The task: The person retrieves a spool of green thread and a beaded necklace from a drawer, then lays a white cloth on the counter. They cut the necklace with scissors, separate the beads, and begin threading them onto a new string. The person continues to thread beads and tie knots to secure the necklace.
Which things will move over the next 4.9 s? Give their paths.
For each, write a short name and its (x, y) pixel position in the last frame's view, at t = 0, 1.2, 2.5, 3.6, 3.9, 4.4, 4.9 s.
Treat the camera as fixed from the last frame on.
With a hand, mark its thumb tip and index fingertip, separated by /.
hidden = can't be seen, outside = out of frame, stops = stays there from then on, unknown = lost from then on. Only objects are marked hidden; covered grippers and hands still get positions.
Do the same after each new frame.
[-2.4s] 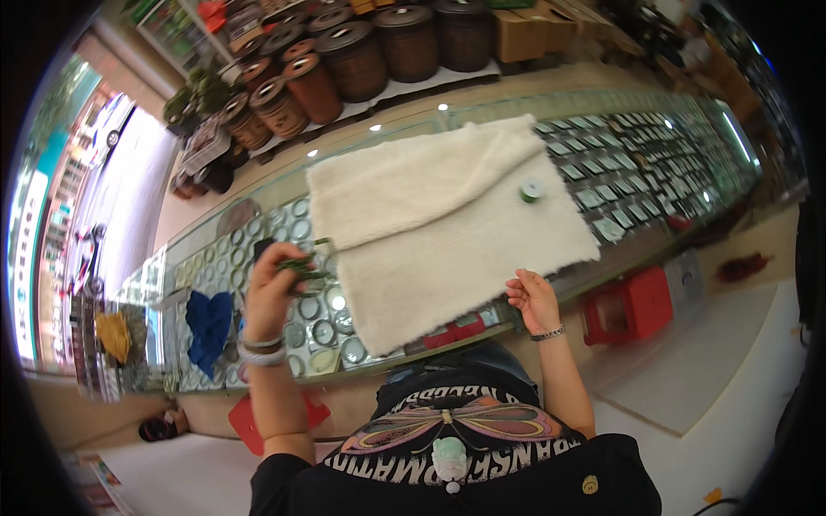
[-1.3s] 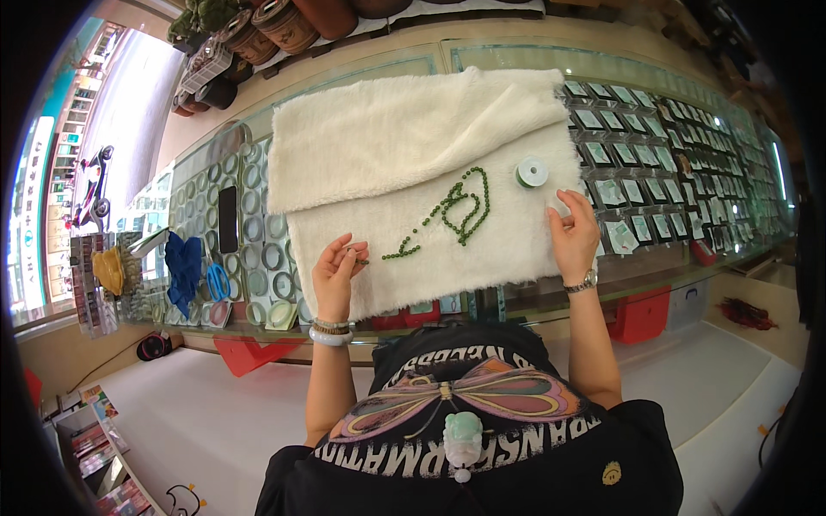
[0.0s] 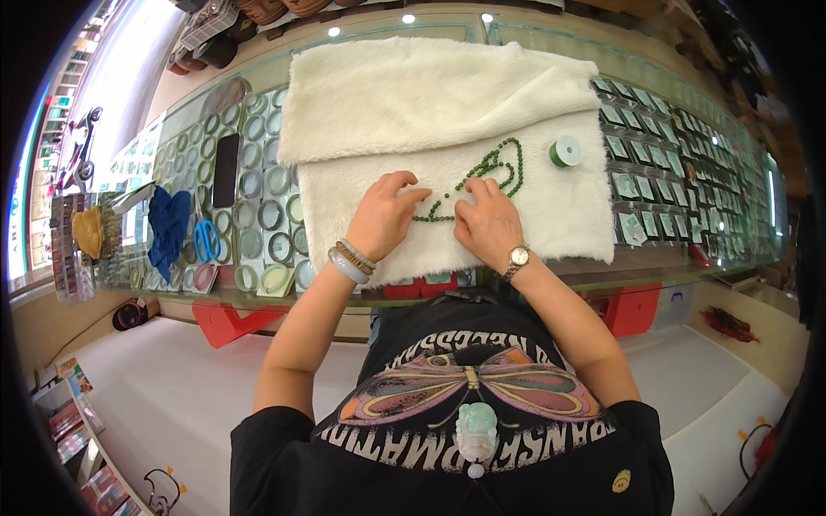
long green bead strand: (498, 168) (498, 168) (498, 168) (498, 168) (498, 168) (498, 168) (479, 165)
short green bead strand: (434, 218) (429, 231) (425, 232) (391, 211) (408, 191) stops
left hand: (411, 210)/(423, 196) (352, 210)/(362, 212) (359, 213)/(368, 216) (329, 202)/(338, 200) (334, 209)/(327, 200) (429, 220)/(432, 214) (420, 200)/(419, 198)
right hand: (465, 220)/(466, 217) (475, 245)/(472, 243) (469, 246)/(468, 243) (450, 228)/(451, 226) (449, 228)/(450, 223) (445, 231)/(446, 224) (488, 175)/(482, 159)

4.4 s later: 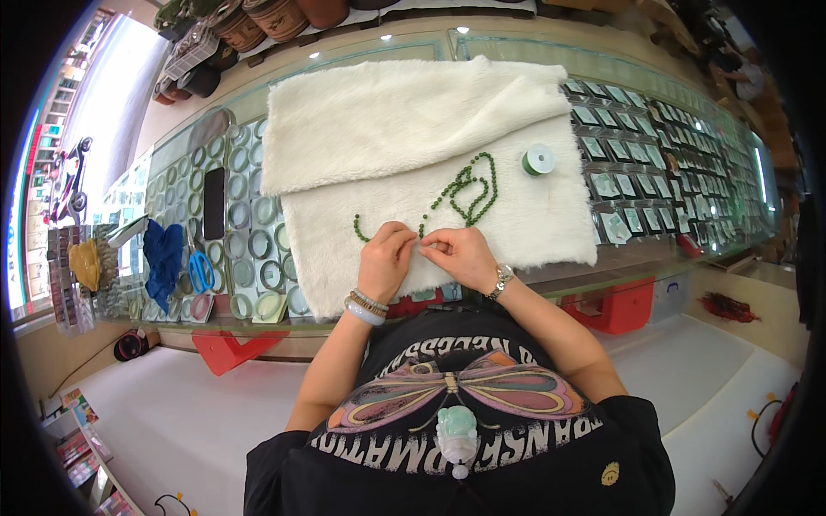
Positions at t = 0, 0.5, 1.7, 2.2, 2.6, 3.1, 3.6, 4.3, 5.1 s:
long green bead strand: (474, 188) (454, 182) (489, 110) (494, 129) (547, 66) (466, 77) (443, 131) stops
medium green bead strand: hidden hidden hidden (479, 180) (479, 180) (479, 180) (470, 181) (500, 182) (430, 108)
left hand: (410, 240)/(412, 233) (400, 221)/(399, 219) (491, 119)/(488, 94) (412, 65)/(421, 67) (371, 125)/(379, 127) (356, 164)/(363, 161) (344, 223)/(352, 217) (359, 226)/(366, 219) (374, 235)/(381, 229)
right hand: (426, 250)/(426, 242) (464, 191)/(457, 175) (492, 67)/(466, 72) (507, 98)/(499, 98) (566, 9)/outside (482, 37)/(465, 33) (478, 188)/(480, 175) (511, 144)/(486, 144) (412, 62)/(402, 63)

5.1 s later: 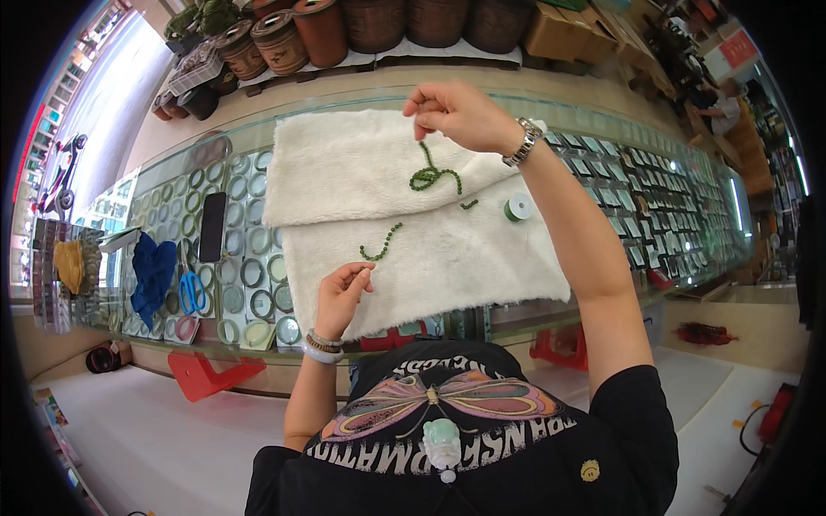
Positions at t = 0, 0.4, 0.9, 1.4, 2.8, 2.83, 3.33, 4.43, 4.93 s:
blue-handled scissors: (191, 286) (191, 286) (191, 286) (191, 286) (191, 286) (191, 286) (191, 286) (309, 313) (486, 317)
left hand: (367, 271)/(374, 266) (383, 272)/(390, 267) (403, 280)/(408, 276) (410, 297)/(415, 289) (369, 272)/(368, 267) (365, 273)/(364, 268) (239, 288)/(220, 284) (328, 337)/(318, 303) (417, 273)/(422, 264)
right hand: (419, 117)/(409, 116) (451, 97)/(438, 94) (435, 264)/(423, 234) (433, 299)/(419, 283) (441, 255)/(444, 254) (441, 256)/(444, 254) (463, 266)/(467, 248) (320, 341)/(320, 320) (463, 327)/(464, 326)

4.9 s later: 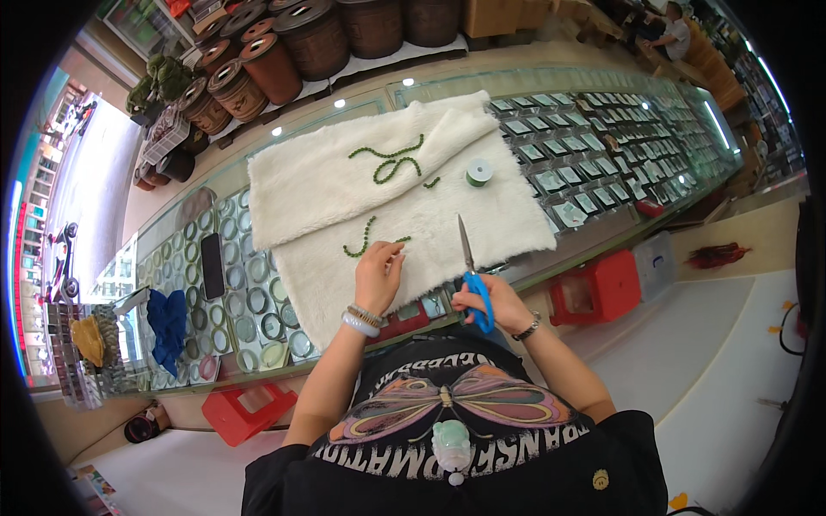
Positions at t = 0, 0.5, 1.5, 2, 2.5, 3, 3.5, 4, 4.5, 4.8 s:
blue-handled scissors: (474, 281) (466, 280) (440, 267) (464, 253) (425, 277) (420, 257) (418, 259) (426, 249) (542, 218) (531, 219)
short green bead strand: (401, 240) (400, 243) (393, 237) (379, 247) stops
left hand: (401, 259)/(403, 249) (407, 243)/(405, 240) (405, 245)/(401, 245) (372, 227)/(371, 219) (368, 228)/(366, 226) (376, 233)/(373, 231) (381, 235)/(379, 233) (381, 233)/(379, 227) (401, 248)/(400, 239) (400, 250)/(397, 246)
right hand: (455, 296)/(457, 297) (453, 286)/(458, 303) (422, 270)/(445, 291) (447, 249)/(455, 278) (401, 270)/(420, 292) (401, 253)/(419, 279) (399, 261)/(420, 283) (414, 253)/(435, 273) (538, 225)/(555, 224) (530, 227)/(545, 219)

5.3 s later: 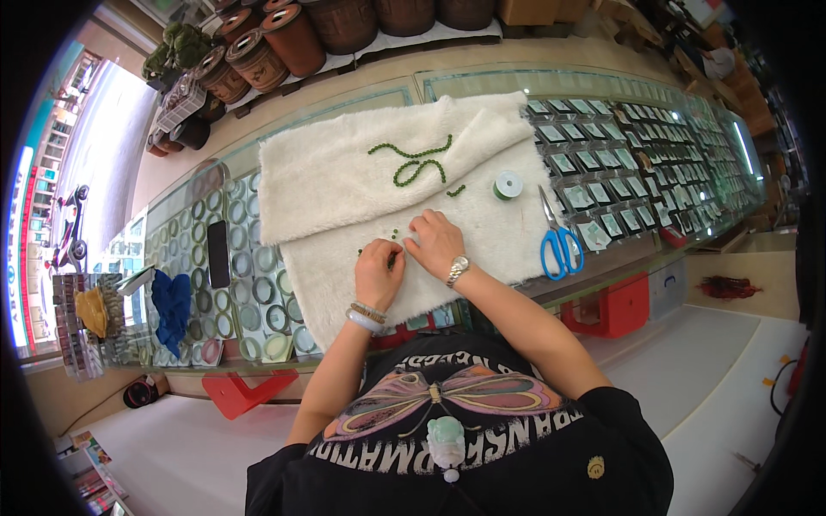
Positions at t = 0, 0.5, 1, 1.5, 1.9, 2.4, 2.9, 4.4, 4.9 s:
left hand: (399, 254)/(397, 252) (385, 269)/(385, 264) (373, 281)/(372, 276) (356, 285)/(355, 281) (385, 302)/(374, 305) (385, 303)/(380, 304) (372, 297)/(370, 298) (358, 274)/(353, 269) (336, 278)/(331, 282)
right hand: (411, 236)/(416, 228) (478, 220)/(478, 220) (461, 246)/(466, 243) (576, 201)/(584, 195) (463, 252)/(464, 240) (393, 299)/(384, 294) (396, 281)/(391, 276) (372, 272)/(365, 260) (363, 271)/(361, 265)

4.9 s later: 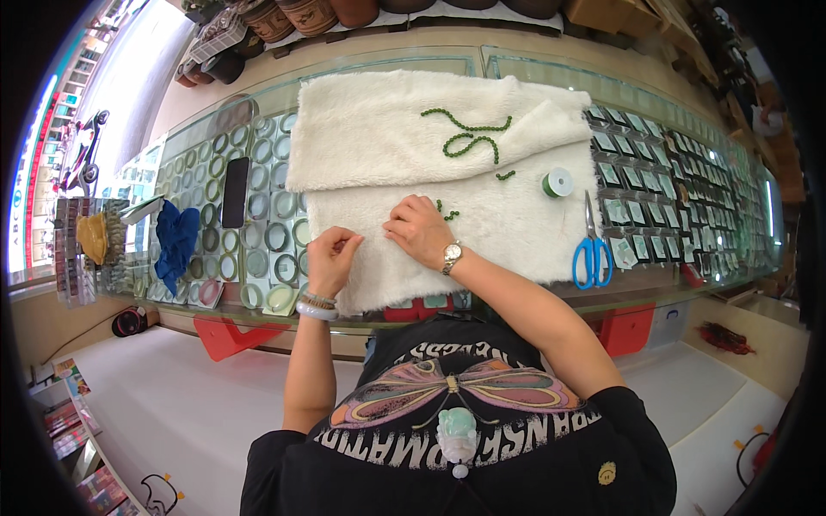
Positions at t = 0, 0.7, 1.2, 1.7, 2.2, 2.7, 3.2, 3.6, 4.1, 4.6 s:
spool of green thread: (558, 183) (558, 183) (558, 183) (558, 183) (558, 183) (558, 183) (555, 181) (526, 213) (486, 275) (486, 276)
left hand: (360, 238)/(354, 241) (296, 251)/(294, 250) (334, 248)/(329, 237) (442, 277)/(445, 268) (432, 253)/(434, 246) (424, 249)/(423, 244) (423, 232)/(421, 226) (447, 253)/(449, 244) (476, 292)/(479, 238) (464, 293)/(475, 256)
right hand: (389, 236)/(389, 230) (391, 231)/(392, 221) (501, 145)/(487, 167) (450, 252)/(448, 248) (453, 243)/(455, 237) (448, 222)/(444, 213) (546, 188)/(563, 163) (522, 241)/(535, 186) (493, 298)/(514, 240) (486, 299)/(500, 242)

